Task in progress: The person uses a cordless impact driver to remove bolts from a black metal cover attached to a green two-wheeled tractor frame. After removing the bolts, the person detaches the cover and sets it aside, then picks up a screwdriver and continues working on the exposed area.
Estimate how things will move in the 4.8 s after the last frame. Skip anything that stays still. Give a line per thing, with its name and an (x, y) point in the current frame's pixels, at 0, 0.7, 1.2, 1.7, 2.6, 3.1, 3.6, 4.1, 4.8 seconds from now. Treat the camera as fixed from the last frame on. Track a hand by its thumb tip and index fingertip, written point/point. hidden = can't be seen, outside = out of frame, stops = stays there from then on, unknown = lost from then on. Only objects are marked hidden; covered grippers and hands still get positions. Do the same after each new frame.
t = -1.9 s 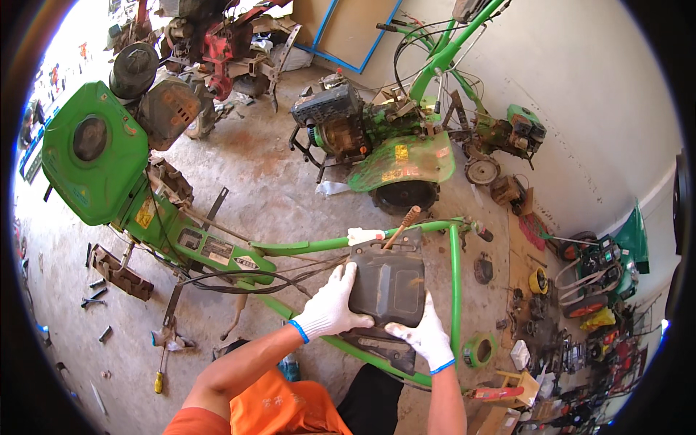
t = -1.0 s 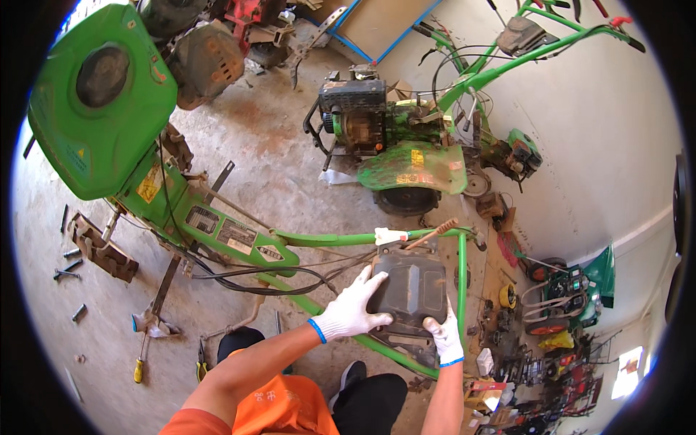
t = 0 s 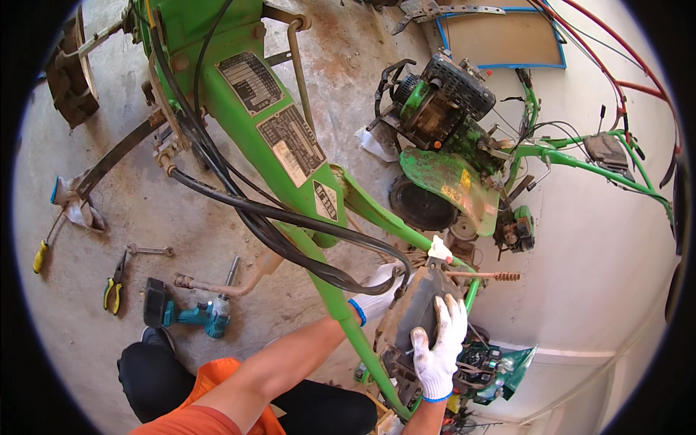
yellow and black pliers: (114, 287) (114, 287) (114, 287) (114, 287) (114, 287) (114, 287) (114, 287) (114, 287) (120, 272)
left hand: (409, 276)/(407, 283) (411, 277)/(419, 273) (384, 281)/(390, 279) (343, 279)/(345, 276) (379, 253)/(383, 250) (313, 255)/(316, 244) (313, 306)/(304, 297) (190, 296)/(184, 287) (126, 282)/(115, 272)
right hand: (411, 331)/(439, 302) (408, 334)/(437, 305) (404, 336)/(432, 308) (452, 312)/(466, 297) (439, 305)/(450, 289) (445, 264)/(446, 255) (450, 260)/(457, 251) (450, 266)/(453, 245) (448, 250)/(453, 229)

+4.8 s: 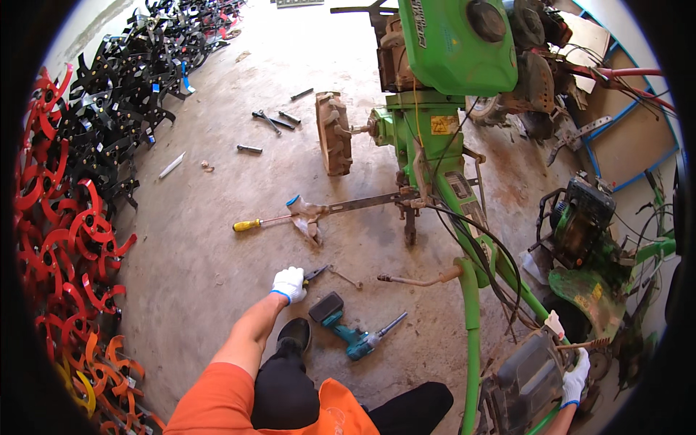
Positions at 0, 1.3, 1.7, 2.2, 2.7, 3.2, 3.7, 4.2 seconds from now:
yellow and black pliers: (308, 278) (542, 294) (531, 291) (540, 299) (542, 309) (552, 301) (543, 296) (446, 356)
left hand: (304, 289)/(299, 279) (530, 247)/(531, 268) (528, 259)/(508, 265) (535, 258)/(522, 273) (533, 256)/(524, 275) (548, 256)/(532, 275) (532, 247)/(524, 263) (435, 354)/(427, 347)
right hand: (568, 353)/(576, 333) (553, 359)/(558, 337) (549, 360)/(555, 339) unknown

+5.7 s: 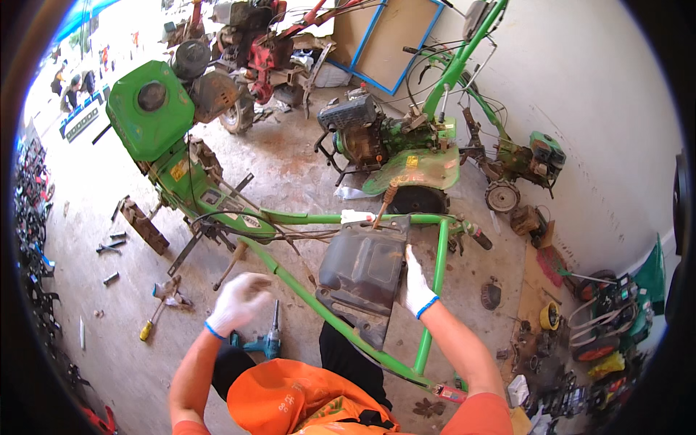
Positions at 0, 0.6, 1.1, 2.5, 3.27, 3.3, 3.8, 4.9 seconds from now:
black metal cover: (362, 272) (365, 267) (363, 269) (373, 247) (361, 235) (361, 237) (367, 276) (361, 267)
left hand: (268, 296)/(265, 281) (341, 320)/(358, 295) (348, 315)/(345, 307) (325, 266)/(331, 255) (317, 262)/(323, 247) (317, 264)/(324, 249) (330, 302)/(341, 286) (326, 245)/(319, 234)
right hand: (409, 244)/(383, 249) (398, 244)/(375, 248) (402, 254)/(378, 263) (320, 369)/(335, 330) (324, 367)/(338, 333) (324, 366)/(340, 330) (328, 368)/(339, 327) (323, 360)/(327, 342)

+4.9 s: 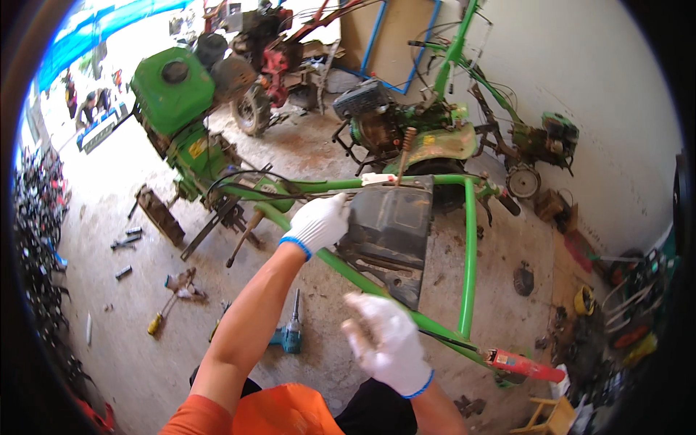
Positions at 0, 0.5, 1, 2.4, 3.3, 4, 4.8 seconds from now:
left hand: (347, 208)/(340, 201) (357, 207)/(363, 211) (376, 220)/(364, 240) (360, 251)/(364, 239) (365, 249)/(362, 209) (357, 254)/(354, 217) (408, 210)/(408, 199)
right hand: (346, 325)/(351, 296) (381, 262)/(405, 220) (381, 264)/(404, 220) (401, 265)/(425, 214) (407, 267)/(434, 217) (408, 267)/(437, 279) (367, 279)/(392, 273)

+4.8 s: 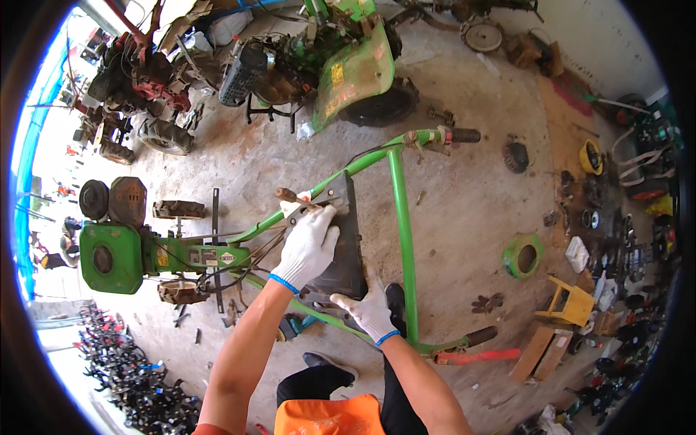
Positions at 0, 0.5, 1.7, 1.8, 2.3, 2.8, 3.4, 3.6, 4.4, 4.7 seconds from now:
black metal cover: (335, 245) (332, 247) (335, 264) (336, 258) (354, 268) (373, 279) (378, 273) (375, 272) (357, 268) (353, 265)
left hand: (334, 230)/(331, 211) (339, 228)/(328, 208) (308, 254)/(301, 248) (308, 252)/(303, 247) (314, 256)/(306, 245) (304, 235)/(327, 243) (323, 229)/(335, 228) (317, 229)/(337, 239) (314, 248)/(323, 252) (322, 253)/(314, 263)
right hand: (331, 300)/(355, 265) (317, 305)/(346, 273) (331, 271)/(373, 235) (332, 273)/(376, 236) (383, 281)/(413, 262) (436, 270)/(431, 279) (440, 262)/(429, 266) (418, 267)/(432, 270) (395, 266)/(402, 254) (392, 254)/(398, 245)

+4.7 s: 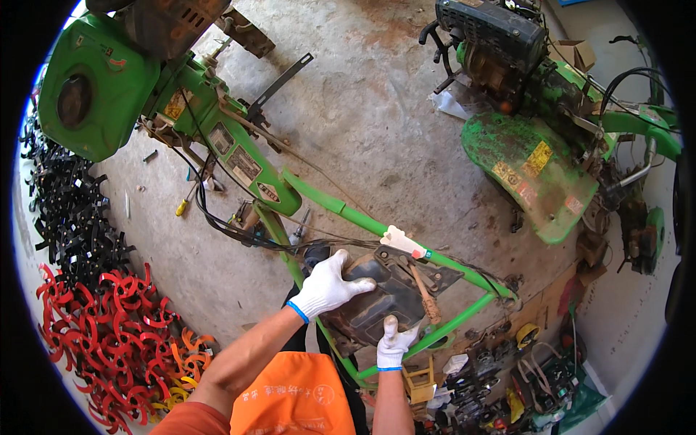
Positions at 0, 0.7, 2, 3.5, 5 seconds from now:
black metal cover: (376, 299) (378, 300) (373, 295) (367, 297) (374, 263)
left hand: (371, 284)/(350, 270) (371, 283)/(347, 268) (378, 265)/(359, 249) (365, 273)/(362, 248) (359, 230)/(362, 221)
right hand: (405, 315)/(411, 304) (385, 313)/(424, 303) (384, 308)/(402, 295) (408, 309)/(395, 297) (412, 273)/(399, 263)

